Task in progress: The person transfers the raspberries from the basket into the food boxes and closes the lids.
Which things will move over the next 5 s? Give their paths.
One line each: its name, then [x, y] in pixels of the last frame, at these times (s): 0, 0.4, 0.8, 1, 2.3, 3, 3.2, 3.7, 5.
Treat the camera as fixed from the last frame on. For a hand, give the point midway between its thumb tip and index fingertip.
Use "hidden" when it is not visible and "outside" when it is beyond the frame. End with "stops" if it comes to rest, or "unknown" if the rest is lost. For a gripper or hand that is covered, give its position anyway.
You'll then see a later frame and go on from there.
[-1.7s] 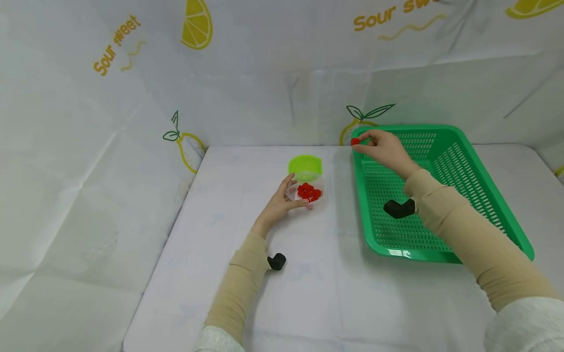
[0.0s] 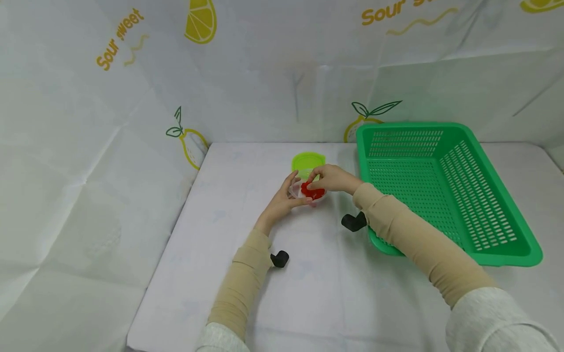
left hand: [311, 184] [309, 182] [303, 176] [300, 174] [295, 167] [298, 164] [300, 166] [303, 165] [299, 155]
right hand: [316, 185] [317, 177] [321, 151] [324, 151] [341, 168] [331, 167] [330, 169] [334, 167] [335, 160]

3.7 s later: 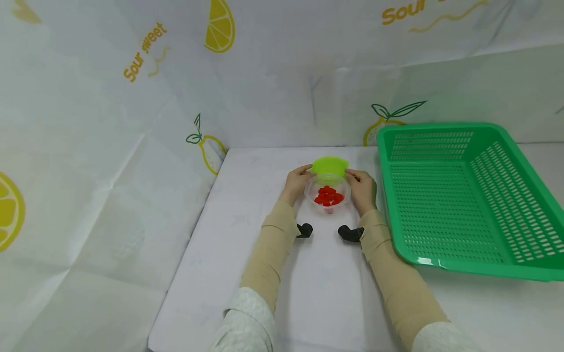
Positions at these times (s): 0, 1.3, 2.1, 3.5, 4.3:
round lime-green lid: [330, 169] [328, 160] [326, 183] [329, 190] [329, 190]
left hand: [321, 169] [317, 159] [315, 184] [321, 180] [320, 181]
right hand: [354, 171] [355, 164] [352, 185] stops

